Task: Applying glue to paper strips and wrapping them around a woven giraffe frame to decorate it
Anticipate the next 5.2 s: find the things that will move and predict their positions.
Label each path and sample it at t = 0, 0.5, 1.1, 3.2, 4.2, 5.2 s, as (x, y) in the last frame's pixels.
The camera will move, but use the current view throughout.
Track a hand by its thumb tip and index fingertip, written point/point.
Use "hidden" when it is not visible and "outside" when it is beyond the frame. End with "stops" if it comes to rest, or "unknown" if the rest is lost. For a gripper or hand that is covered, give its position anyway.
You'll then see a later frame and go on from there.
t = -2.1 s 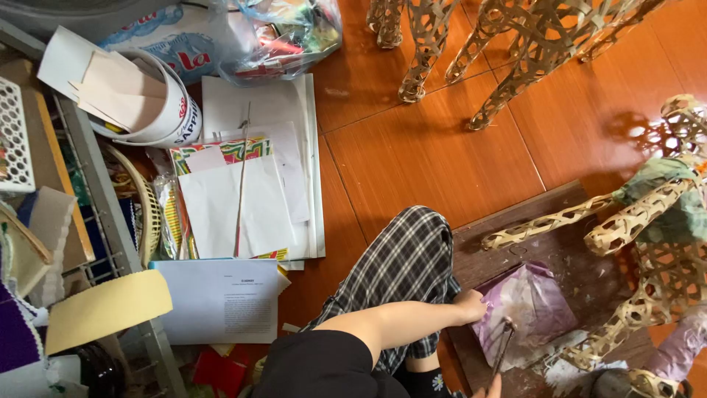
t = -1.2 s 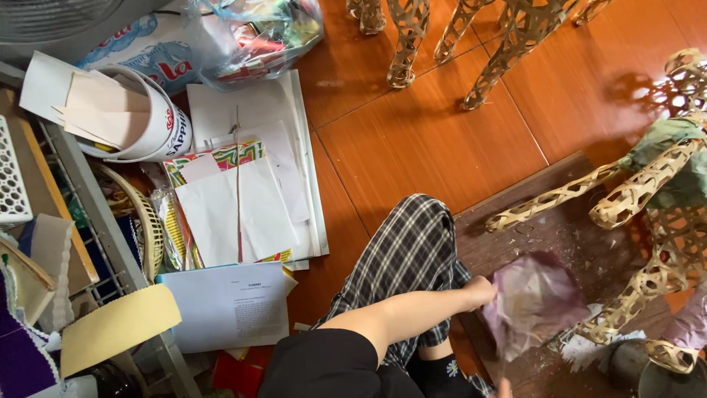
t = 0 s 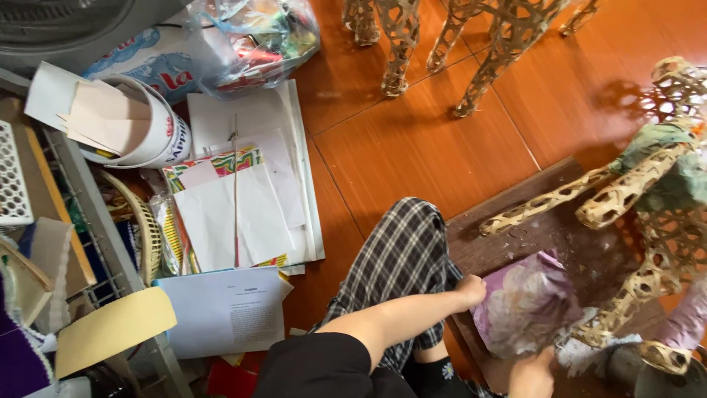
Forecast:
small woven bamboo giraffe frame: (669, 210) (669, 210) (669, 210) (663, 219) (658, 211) (631, 216)
purple patterned paper sheet: (526, 304) (540, 309) (537, 309) hidden (551, 232) (527, 249)
metal glue tongs: (556, 326) outside outside stops
left hand: (484, 281)/(482, 292) (507, 291)/(502, 303) (521, 296)/(521, 304) (619, 280)/(601, 264) (561, 174)/(564, 160) (565, 203)/(583, 178)
right hand: (535, 357)/(550, 349) outside outside unknown

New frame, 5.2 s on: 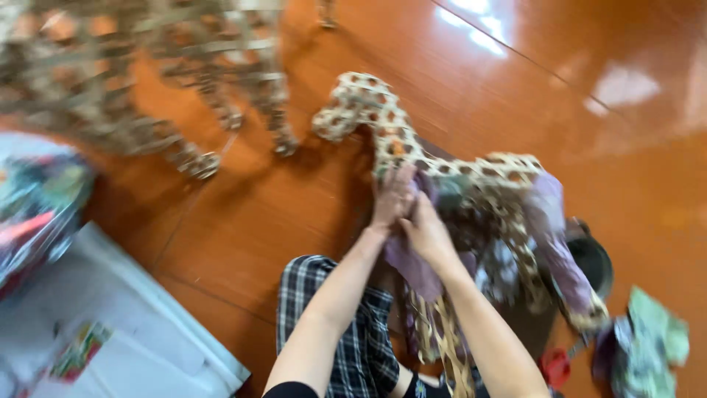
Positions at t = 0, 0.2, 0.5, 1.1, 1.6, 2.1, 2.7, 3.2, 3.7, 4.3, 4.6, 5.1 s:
small woven bamboo giraffe frame: (464, 182) (468, 191) (470, 187) (471, 175) (469, 170) (478, 168) (460, 177) (457, 155) (468, 147) (461, 155) (463, 158) (472, 162)
purple patterned paper sheet: (413, 249) (418, 257) (423, 255) (429, 243) (432, 234) (442, 221) (414, 215) (409, 186) (449, 198) stops
left hand: (415, 193)/(414, 165) (419, 195)/(420, 170) (423, 197)/(407, 168) (424, 201)/(407, 173) (434, 208)/(409, 172) (434, 198)/(409, 167) (415, 204)/(409, 207) (380, 203)/(397, 212) (396, 190)/(395, 185) (393, 207)/(395, 207) (396, 214)/(399, 214) (401, 213)/(405, 216)
right hand: (397, 221)/(418, 190) (418, 222)/(425, 206) (431, 209)/(424, 208) (440, 194)/(433, 196) (458, 227)/(456, 219) (501, 244)/(488, 244) (425, 205)/(424, 185) (431, 232)/(428, 212) (527, 245)/(536, 242) (531, 242)/(518, 245) (535, 239)/(523, 237) (538, 234)/(525, 240)

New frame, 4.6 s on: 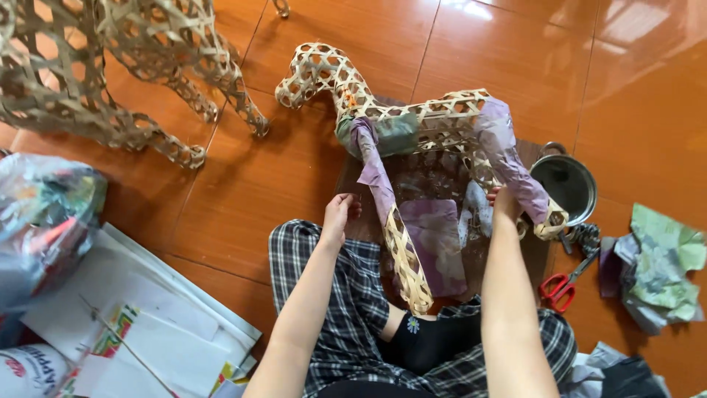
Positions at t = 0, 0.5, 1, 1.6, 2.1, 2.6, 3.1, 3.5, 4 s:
small woven bamboo giraffe frame: (415, 128) (418, 129) (414, 122) (403, 139) (411, 146) (412, 141) (409, 142) (451, 69) (377, 62)
purple patterned paper sheet: (372, 166) (372, 166) (372, 166) (363, 176) (373, 182) (376, 179) (376, 146) stops
purple patterned paper sheet: (431, 245) (431, 245) (431, 245) (431, 245) (431, 245) (431, 245) (431, 245) (431, 245) (410, 238)
left hand: (350, 194)/(355, 194) (350, 191)/(357, 193) (347, 187)/(353, 191) (353, 172)/(356, 181) (365, 181)/(360, 189) (368, 178)/(383, 173) (365, 187)/(368, 177) (322, 202)/(351, 192) (414, 185)/(391, 141)
right hand: (502, 186)/(491, 187) (498, 179)/(488, 188) (528, 150)/(505, 151) (401, 213)/(399, 200) (361, 219)/(359, 226) (407, 226)/(378, 230) (417, 229)/(396, 223) (462, 240)/(428, 195) (408, 263)/(415, 241)

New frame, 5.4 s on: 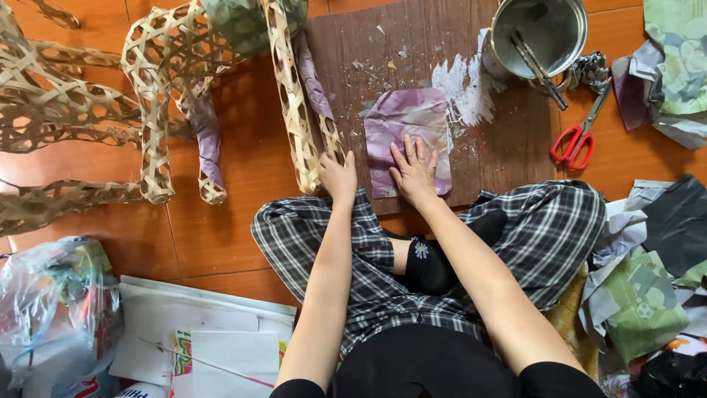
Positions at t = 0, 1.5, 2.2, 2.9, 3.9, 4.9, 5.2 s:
small woven bamboo giraffe frame: (215, 39) (212, 18) stops
purple patterned paper sheet: (407, 139) (418, 133) (398, 117) (401, 122) (400, 127) (397, 121) (397, 121)
metal glue tongs: (538, 70) (517, 70) (392, 123) hidden (419, 135) (420, 129) (417, 128)
left hand: (351, 154)/(324, 151) (379, 160)/(373, 158) (383, 160)/(381, 159) (376, 157)/(378, 154) (370, 113)/(366, 113) (345, 71)/(342, 50) (351, 78)/(354, 56)
right hand: (390, 169)/(390, 145) (507, 119)/(503, 101) (413, 157)/(404, 136) (447, 229)/(443, 205) (437, 180)/(438, 157) (433, 173)/(436, 148) (432, 174)/(434, 149)

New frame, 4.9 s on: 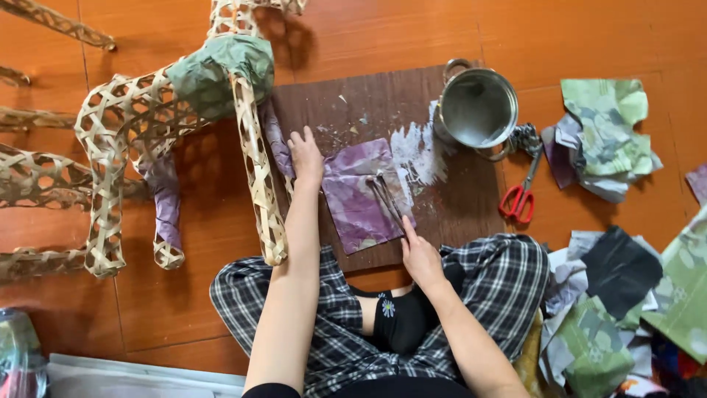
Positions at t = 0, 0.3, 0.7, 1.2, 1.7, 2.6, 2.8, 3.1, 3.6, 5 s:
small woven bamboo giraffe frame: (179, 97) (179, 97) (179, 97) (179, 97) (179, 97) (179, 97) (179, 97) (166, 104) (208, 124) (248, 119)
purple patterned paper sheet: (365, 195) (365, 195) (365, 195) (356, 187) (357, 182) (336, 179) (351, 172) (338, 168) (397, 332) (303, 164)
metal glue tongs: (388, 202) (385, 201) (381, 204) (329, 185) (370, 169) (473, 129) stops
left hand: (311, 144)/(307, 125) (317, 149)/(319, 129) (348, 223)/(350, 209) (370, 259)/(355, 236) (371, 251)/(356, 224) (337, 214)/(338, 208) (329, 210)/(329, 197) (235, 183)/(251, 174) (299, 187)/(299, 171) (263, 161)/(265, 165)
right hand: (403, 241)/(403, 216) (401, 242)/(402, 217) (398, 239)/(395, 217) (359, 214)/(348, 193) (445, 248)/(435, 230) (368, 201)/(349, 190) (351, 190)/(340, 191) (361, 177)/(356, 178) (395, 292)/(371, 308) (304, 81)/(317, 98)

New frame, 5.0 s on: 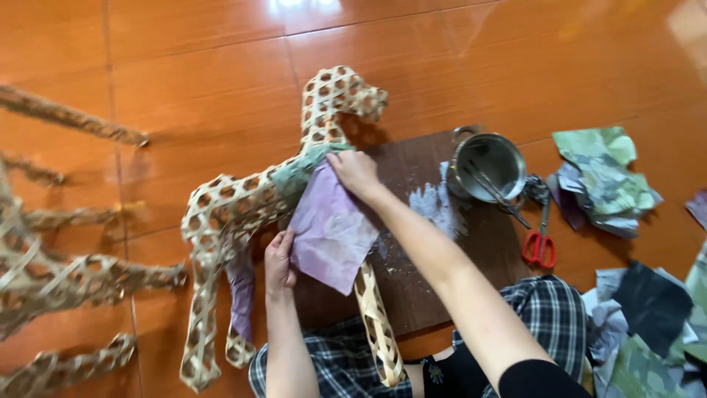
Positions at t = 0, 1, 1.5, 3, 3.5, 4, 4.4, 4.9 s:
small woven bamboo giraffe frame: (276, 190) (276, 192) (279, 192) (273, 175) (268, 172) (266, 187) (295, 157) (302, 152)
purple patterned paper sheet: (331, 230) (374, 234) (394, 219) (386, 239) (349, 220) (399, 320) stops
left hand: (291, 228)/(292, 232) (330, 197)/(323, 183) (349, 195)/(323, 168) (330, 221)/(313, 214) (345, 176)/(332, 191) (179, 321)/(167, 320) (219, 281)/(214, 274) (224, 286)/(223, 277)
right hand: (328, 154)/(339, 166) (320, 185)/(344, 161) (328, 258)/(350, 209) (321, 234)/(320, 216) (344, 261)/(342, 248) (341, 315)/(339, 283) (412, 244)/(398, 226) (417, 255)/(403, 254)

